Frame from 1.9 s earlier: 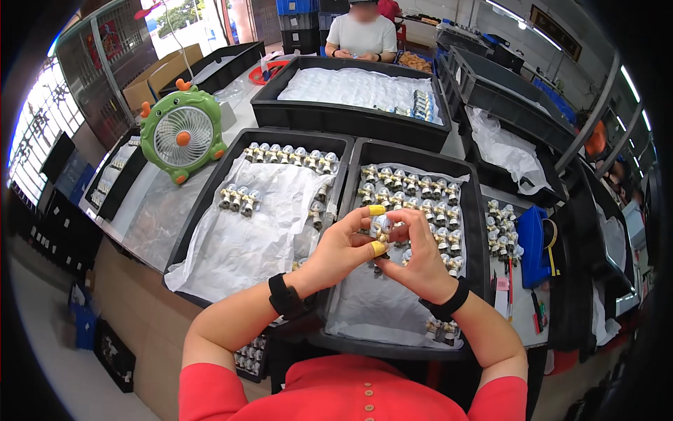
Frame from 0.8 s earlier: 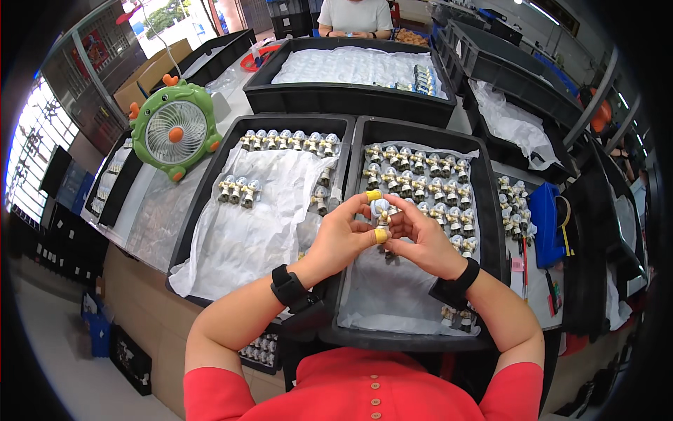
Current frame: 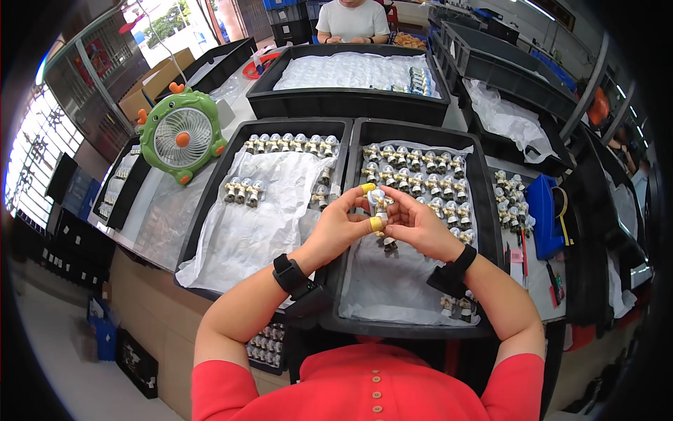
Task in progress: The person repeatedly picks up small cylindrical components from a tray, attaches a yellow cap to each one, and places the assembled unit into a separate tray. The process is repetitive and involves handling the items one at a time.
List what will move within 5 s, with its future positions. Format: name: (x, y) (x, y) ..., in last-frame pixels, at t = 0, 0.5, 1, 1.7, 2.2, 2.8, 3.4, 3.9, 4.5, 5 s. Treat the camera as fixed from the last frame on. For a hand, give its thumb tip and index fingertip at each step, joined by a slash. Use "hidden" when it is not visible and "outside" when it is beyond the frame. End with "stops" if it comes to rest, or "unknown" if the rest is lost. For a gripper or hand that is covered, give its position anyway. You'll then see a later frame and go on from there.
small white-haired figurine: (379, 206) (381, 207) (381, 217) (382, 223) (381, 221) (384, 217) (390, 219) stops
left hand: (380, 220)/(371, 188) (380, 218)/(376, 191) (376, 209)/(392, 204) (370, 203)/(396, 201) (367, 201)/(393, 203) (374, 209)/(385, 197) (382, 231)/(384, 197) (385, 233)/(390, 207) (389, 237)/(395, 214) (384, 224)/(388, 202)
right hand: (387, 230)/(381, 191) (384, 236)/(388, 186) (389, 236)/(389, 196) (400, 218)/(396, 184) (402, 216)/(394, 191) (400, 218)/(394, 196) (399, 219)/(392, 193) (397, 222)/(391, 202) (391, 226)/(383, 213) (397, 222)/(390, 202)

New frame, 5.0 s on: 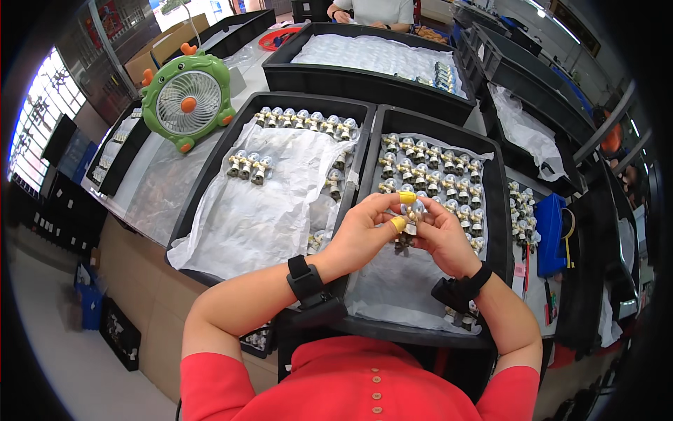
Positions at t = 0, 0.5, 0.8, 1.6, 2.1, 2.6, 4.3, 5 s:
small white-haired figurine: (411, 216) (412, 215) (416, 213) (413, 214) (412, 210) (406, 200) (275, 176) (275, 176)
left hand: (403, 221)/(409, 198) (396, 218)/(406, 192) (401, 220)/(404, 183) (405, 228)/(410, 195) (402, 218)/(409, 192) (408, 209)/(407, 178) unknown
right hand: (415, 220)/(408, 198) (417, 217)/(409, 199) (421, 214)/(418, 197) (422, 221)/(424, 206) (421, 220)/(426, 208) (415, 230)/(423, 207) (422, 214)/(420, 205) (395, 226)/(391, 218)

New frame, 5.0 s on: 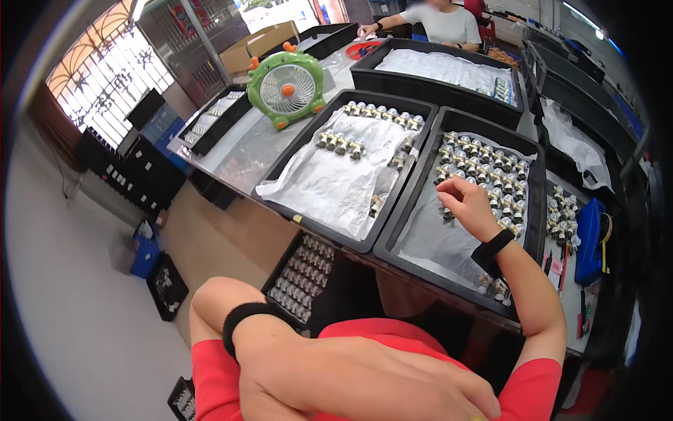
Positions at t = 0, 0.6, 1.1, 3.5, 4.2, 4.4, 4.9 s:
small white-haired figurine: (447, 209) (447, 209) (447, 209) (447, 209) (482, 220) (463, 191) (456, 199)
left hand: outside (279, 145)/(302, 144) (340, 204)/(356, 189) (386, 169)/(398, 156) (460, 203)/(468, 195) (459, 195)/(466, 185) (450, 195)/(458, 185)
right hand: (444, 195)/(442, 190) (492, 235)/(495, 231) (491, 238)/(494, 232) (505, 225)/(505, 218) (479, 227)/(484, 208) (460, 202)/(467, 178) (457, 204)/(463, 184)

